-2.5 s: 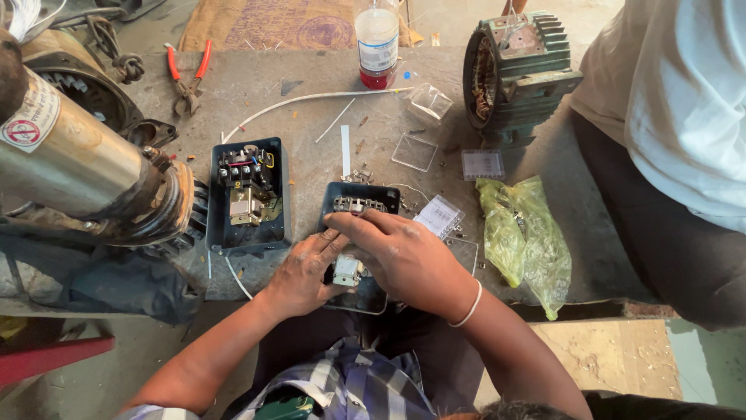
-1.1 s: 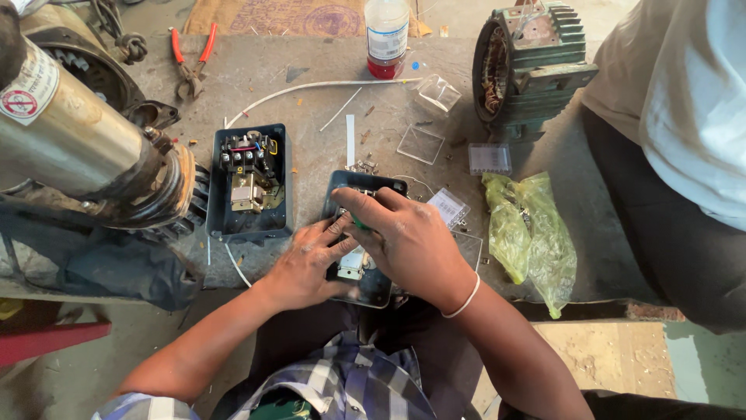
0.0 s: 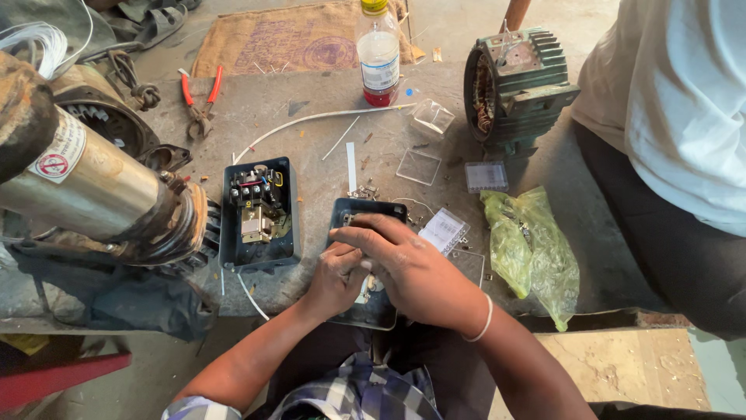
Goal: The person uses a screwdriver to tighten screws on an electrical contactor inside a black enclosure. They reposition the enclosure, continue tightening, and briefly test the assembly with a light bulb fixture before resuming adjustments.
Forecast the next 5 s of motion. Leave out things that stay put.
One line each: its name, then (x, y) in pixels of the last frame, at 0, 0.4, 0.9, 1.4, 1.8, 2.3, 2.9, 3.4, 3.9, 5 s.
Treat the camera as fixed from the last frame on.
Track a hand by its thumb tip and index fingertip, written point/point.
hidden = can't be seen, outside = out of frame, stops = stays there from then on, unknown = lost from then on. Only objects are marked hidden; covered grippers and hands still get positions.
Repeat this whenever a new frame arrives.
right hand: (371, 268)/(341, 233) (368, 267)/(339, 234) (372, 265)/(347, 224) (368, 273)/(331, 234) (369, 270)/(331, 237) (372, 263)/(347, 219) (367, 260)/(336, 222) (355, 251)/(373, 273) (342, 212)/(352, 239) (340, 240)/(365, 257)

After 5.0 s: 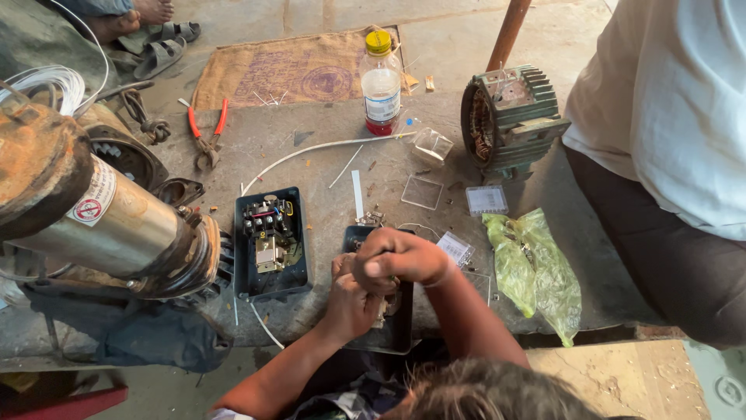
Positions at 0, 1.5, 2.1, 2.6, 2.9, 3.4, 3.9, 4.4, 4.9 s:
black enclosure with contactor: (379, 291) (376, 281) (380, 302) (383, 300) (377, 291) (383, 295) (382, 294) (377, 287) (402, 297)
green-handled screwdriver: hidden hidden hidden (384, 269) (384, 271) (385, 274) (393, 281) (400, 288) hidden
left hand: (381, 288)/(389, 282) (382, 287)/(380, 280) (381, 285)/(383, 281) (385, 277)/(389, 274) (379, 285)/(383, 280) (385, 282)/(388, 278) (385, 280)/(391, 275) (343, 262)/(351, 248) (380, 287)/(381, 272)
right hand: (359, 270)/(381, 284) (365, 234)/(366, 254) (350, 250)/(363, 270) (356, 257)/(375, 277) (375, 223)/(379, 245) (366, 260)/(378, 273) (384, 255)/(395, 275) (433, 258)/(420, 252) (387, 283)/(393, 299)

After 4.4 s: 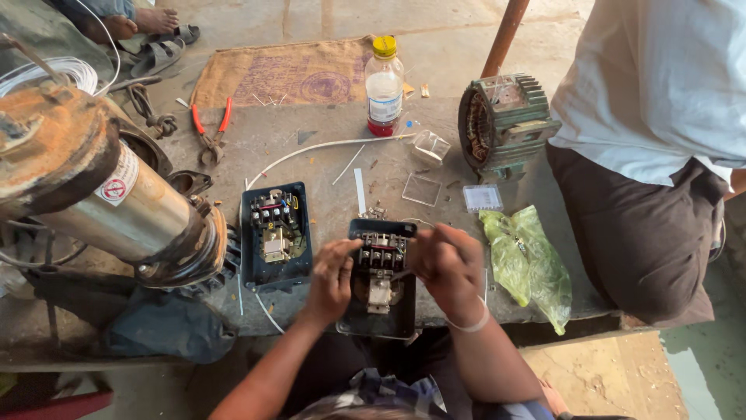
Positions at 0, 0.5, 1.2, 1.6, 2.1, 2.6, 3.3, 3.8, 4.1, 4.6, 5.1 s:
black enclosure with contactor: (379, 279) (404, 287) (401, 290) (403, 290) (403, 290) (405, 294) (406, 291) (409, 288) (412, 287) (410, 288) (403, 275)
green-handled screwdriver: (408, 272) hidden hidden hidden (398, 291) (396, 280) (396, 284) (396, 287) (401, 271) (399, 271) hidden
left hand: (346, 255)/(355, 241) (383, 278)/(385, 264) (402, 292)/(401, 287) (404, 296)/(400, 291) (401, 293)/(405, 291) (400, 290)/(401, 286) (398, 285)/(405, 276) (405, 282)/(411, 275) (407, 282)/(412, 281) (408, 284)/(409, 280) (415, 282)/(418, 273)
right hand: (440, 243)/(426, 240) (397, 265)/(400, 284) (411, 266)/(406, 286) (415, 274)/(408, 292) (404, 252)/(399, 267) (393, 251)/(396, 268) (399, 236)/(399, 264) (398, 237)/(397, 262) (394, 243)/(405, 262) (395, 257)/(400, 272) (387, 235)/(396, 262)

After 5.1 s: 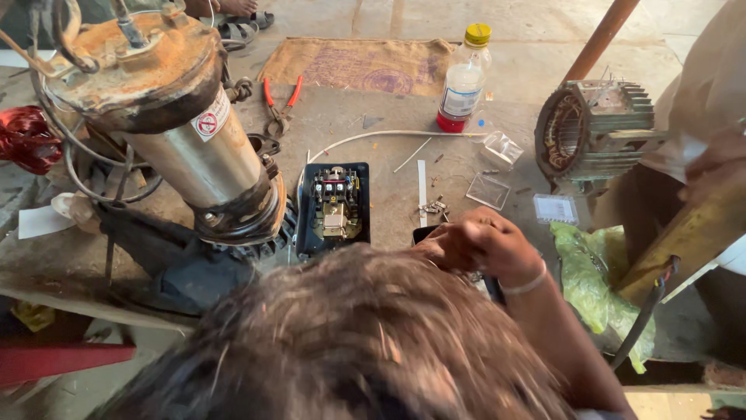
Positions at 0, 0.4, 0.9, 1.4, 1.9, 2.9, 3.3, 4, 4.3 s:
black enclosure with contactor: (462, 275) (469, 286) (467, 291) (463, 291) (440, 252) (467, 288) (457, 292) (458, 299) (463, 298)
left hand: (473, 284)/(479, 275) (472, 293)/(483, 279) (469, 286)/(477, 281) (468, 286)/(478, 277) (470, 289)/(485, 280) (476, 284)/(490, 272) (456, 288)/(465, 282) (447, 304)/(461, 289) (446, 300)/(460, 294)
right hand: (465, 224)/(467, 255) (475, 220)/(478, 251) (472, 206)/(469, 244) (494, 214)/(475, 246) (483, 213)/(473, 242) (465, 222)/(463, 247) (480, 235)/(466, 260) (463, 248)/(451, 272) (464, 257)/(472, 282)

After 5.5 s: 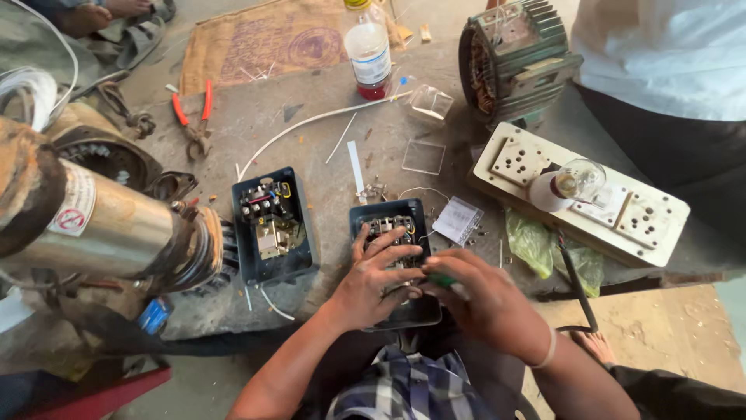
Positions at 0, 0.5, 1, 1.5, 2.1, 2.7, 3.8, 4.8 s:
green-handled screwdriver: (441, 280) (441, 275) (430, 283) hidden hidden (397, 271) hidden hidden
left hand: (410, 296)/(421, 276) (419, 289)/(420, 279) (405, 287)/(415, 271) (393, 278)/(398, 265) (397, 275)/(398, 268) (400, 277)/(403, 265) (397, 277)/(403, 274) (395, 264)/(401, 259)
right hand: (443, 299)/(443, 267) (434, 295)/(435, 261) (426, 294)/(417, 268) (418, 303)/(400, 262) (399, 293)/(379, 251) (395, 289)/(378, 244) (365, 210)/(360, 219) (440, 263)/(415, 259)

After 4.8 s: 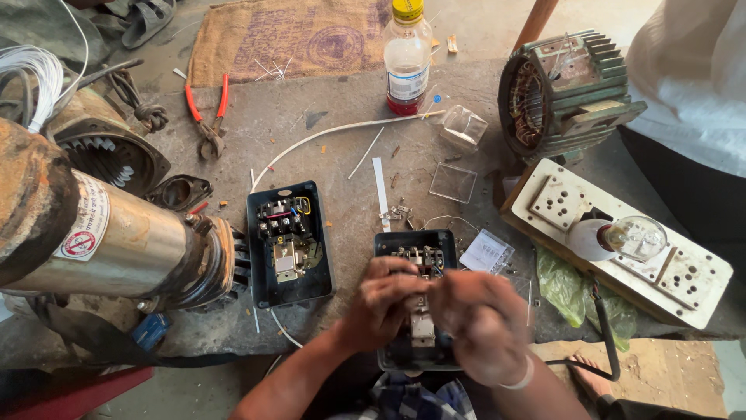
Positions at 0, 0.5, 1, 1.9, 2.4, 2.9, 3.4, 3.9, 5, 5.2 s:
black enclosure with contactor: (418, 300) (420, 300) (420, 300) (420, 300) (420, 300) (420, 300) (420, 300) (421, 296) (419, 310) (420, 334)
green-handled screwdriver: hidden hidden (579, 405) (541, 392) (501, 293) (511, 256) (524, 260) (479, 336) (473, 367) (471, 388)
thin white wire with connector: (455, 217) (449, 215) (376, 248) (358, 233) (385, 228) (428, 220) (345, 231) (351, 315) (366, 379) (361, 381)
left hand: (420, 299)/(427, 294) (475, 277)/(467, 273) (370, 307)/(385, 282) (361, 295)/(373, 277) (446, 303)/(476, 265) (395, 187)/(434, 175) (311, 116)/(324, 112) (371, 244)/(382, 240) (371, 248)/(382, 246) (361, 294)/(370, 293)
right hand: (488, 320)/(455, 307) outside outside outside (475, 303)/(482, 247) (489, 242)/(491, 237) (500, 246)/(501, 235) (460, 343)/(460, 277) (468, 359)/(473, 323) (465, 376)/(472, 342)

